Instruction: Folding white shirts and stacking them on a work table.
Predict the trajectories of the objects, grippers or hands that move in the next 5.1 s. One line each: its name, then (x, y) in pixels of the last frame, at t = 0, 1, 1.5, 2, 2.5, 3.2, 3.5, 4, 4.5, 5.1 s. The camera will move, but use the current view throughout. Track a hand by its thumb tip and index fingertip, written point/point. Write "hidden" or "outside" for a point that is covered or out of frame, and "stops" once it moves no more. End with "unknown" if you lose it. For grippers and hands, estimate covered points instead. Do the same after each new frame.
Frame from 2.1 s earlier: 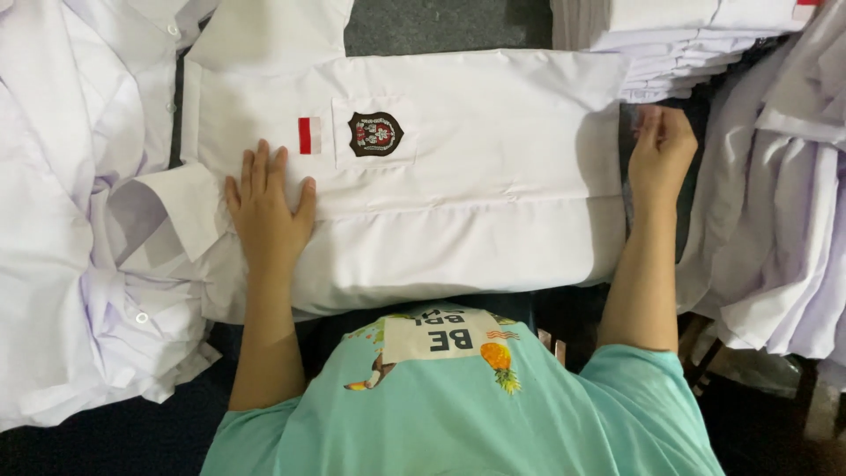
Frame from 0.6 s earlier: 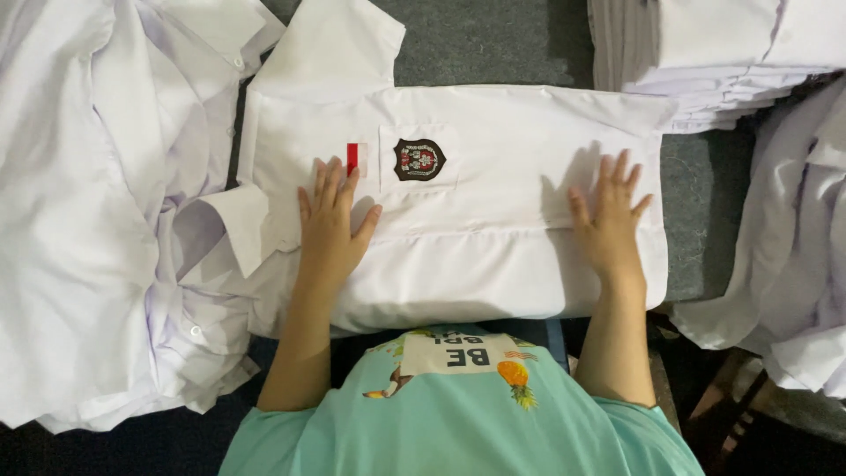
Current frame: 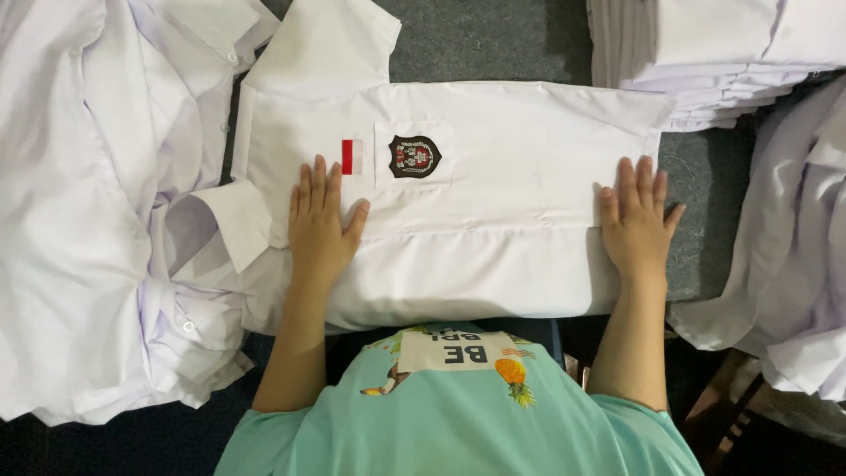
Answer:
left hand: (367, 206)/(336, 167) (426, 214)/(411, 169) (410, 211)/(380, 163) (408, 210)/(379, 163) (414, 218)/(379, 162) (346, 231)/(302, 193) (346, 234)/(304, 194) (313, 203)/(278, 173) (310, 202)/(277, 171) (309, 199)/(293, 169)
right hand: (602, 187)/(625, 161) (612, 187)/(636, 160) (511, 214)/(523, 175) (622, 198)/(651, 174) (461, 223)/(468, 177) (352, 216)/(336, 175) (350, 146)/(342, 106) (300, 170)/(284, 141) (321, 105)/(308, 104) (279, 170)/(252, 130)

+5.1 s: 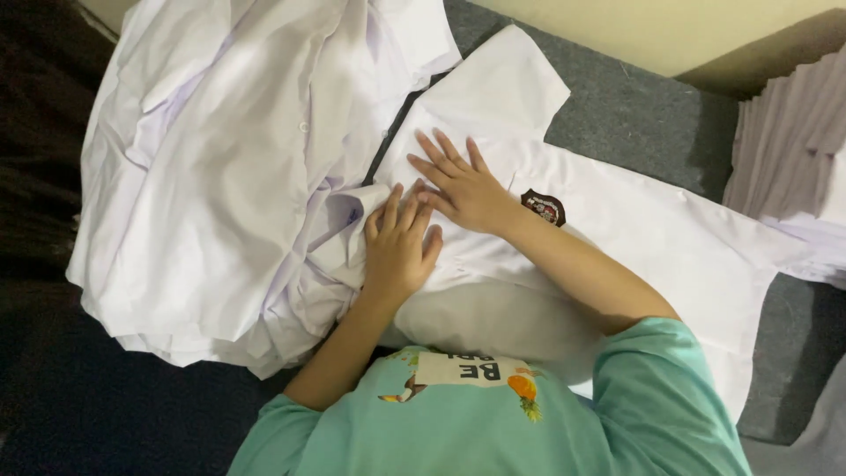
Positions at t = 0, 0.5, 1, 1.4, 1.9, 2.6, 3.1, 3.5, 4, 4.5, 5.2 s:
left hand: (437, 229)/(434, 198) (437, 232)/(438, 199) (438, 235)/(438, 204) (442, 245)/(438, 208) (487, 119)/(470, 93) (496, 136)/(455, 85) (494, 144)/(477, 103) (495, 139)/(481, 98) (495, 139)/(480, 97) (490, 136)/(478, 99) (480, 130)/(466, 93)
right hand: (420, 194)/(410, 152) (488, 100)/(492, 79) (557, 103)/(564, 108) (563, 91)/(567, 80) (490, 139)/(498, 131) (534, 99)/(540, 71) (468, 94)/(463, 67) (483, 65)/(490, 34) (483, 113)/(484, 80) (493, 51)/(507, 22) (501, 69)/(510, 38)

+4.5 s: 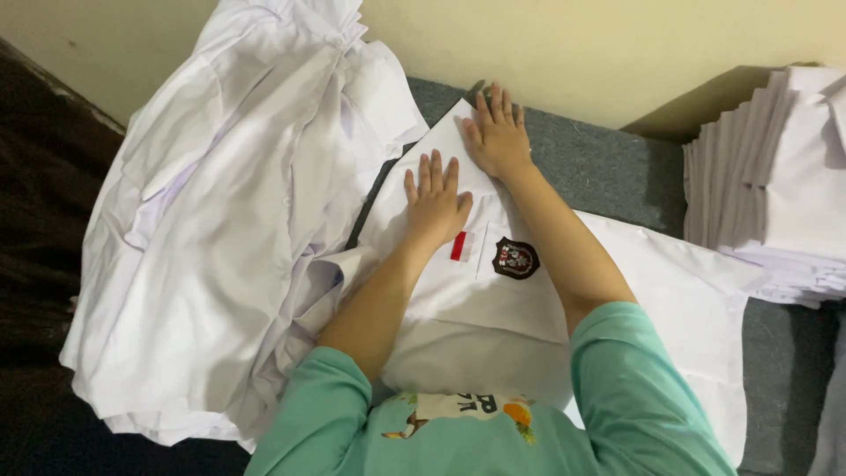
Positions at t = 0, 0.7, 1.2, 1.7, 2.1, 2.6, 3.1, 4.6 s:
left hand: (467, 193)/(453, 162) (458, 188)/(442, 158) (460, 191)/(443, 162) (458, 191)/(441, 165) (461, 191)/(444, 159) (461, 192)/(443, 162) (468, 194)/(442, 161) (500, 248)/(486, 191)
right hand: (462, 122)/(471, 97) (470, 136)/(476, 110) (487, 158)/(487, 134) (444, 180)/(439, 155) (469, 158)/(475, 131) (521, 154)/(527, 132) (495, 204)/(493, 178) (447, 140)/(444, 117)

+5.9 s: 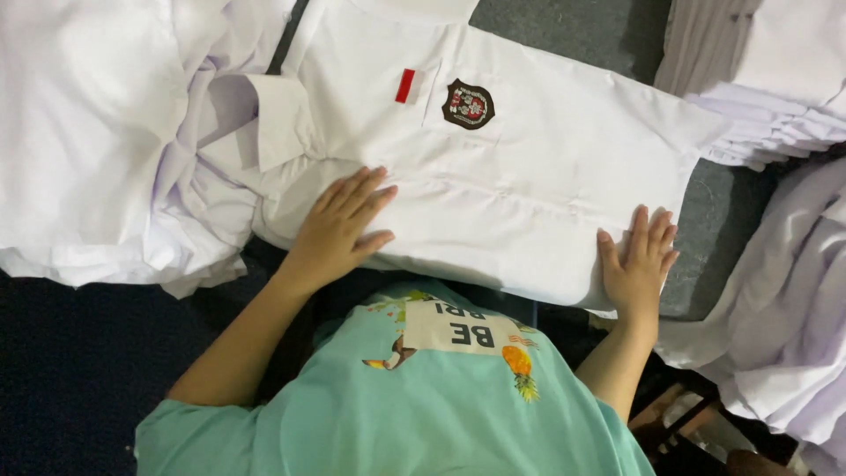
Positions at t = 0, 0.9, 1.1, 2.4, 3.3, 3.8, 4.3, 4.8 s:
left hand: (394, 238)/(399, 190) (319, 182)/(306, 155) (303, 182)/(298, 174) (296, 125)/(300, 102) (308, 114)/(334, 94) (319, 118)/(324, 110) (305, 112)/(335, 100) (325, 119)/(324, 119)
right hand: (601, 232)/(646, 206) (659, 264)/(666, 273) (667, 263)/(680, 272) (325, 162)/(333, 160) (327, 161)/(328, 157) (326, 153)/(327, 146) (322, 151)/(324, 153) (319, 155)/(319, 155)

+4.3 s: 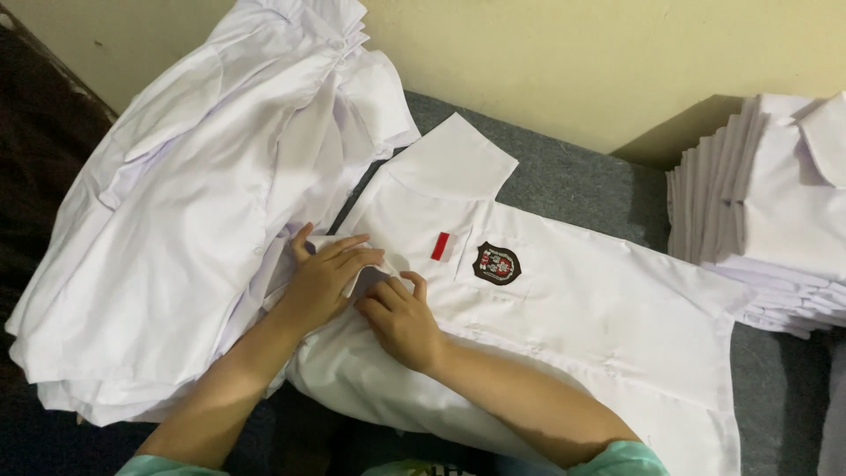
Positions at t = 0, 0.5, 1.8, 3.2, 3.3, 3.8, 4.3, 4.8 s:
left hand: (352, 271)/(379, 262) (368, 277)/(368, 276) (361, 291)/(363, 293) (362, 296)/(365, 295) (361, 299)/(364, 294) (357, 296)/(362, 291) (358, 297)/(363, 294) (359, 298)/(367, 296)
right hand: (362, 305)/(363, 306) (359, 308)/(359, 308) (364, 297)/(380, 306) stops

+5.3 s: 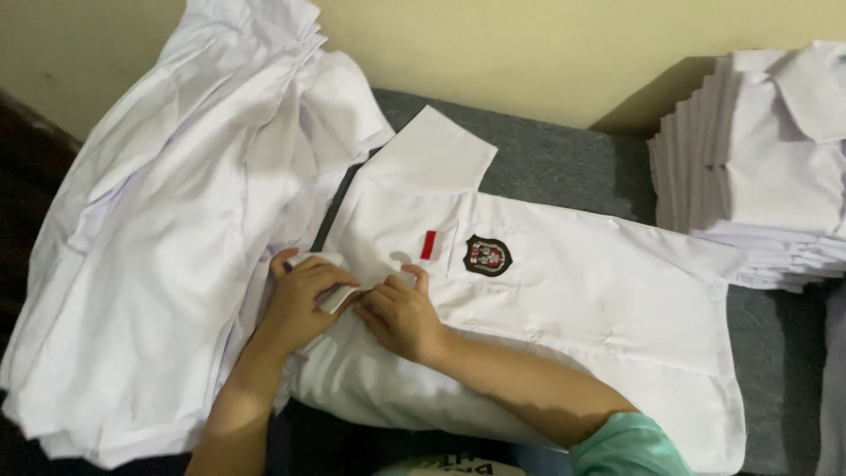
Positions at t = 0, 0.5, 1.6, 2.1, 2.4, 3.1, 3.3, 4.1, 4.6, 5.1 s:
left hand: (356, 295)/(357, 286) (358, 295)/(354, 286) (361, 296)/(354, 291) (359, 301)/(356, 293) (357, 306)/(355, 297) (354, 308)/(355, 301) (354, 307)/(354, 302) (353, 308)/(349, 302) (355, 305)/(350, 307) (350, 308)/(353, 298)

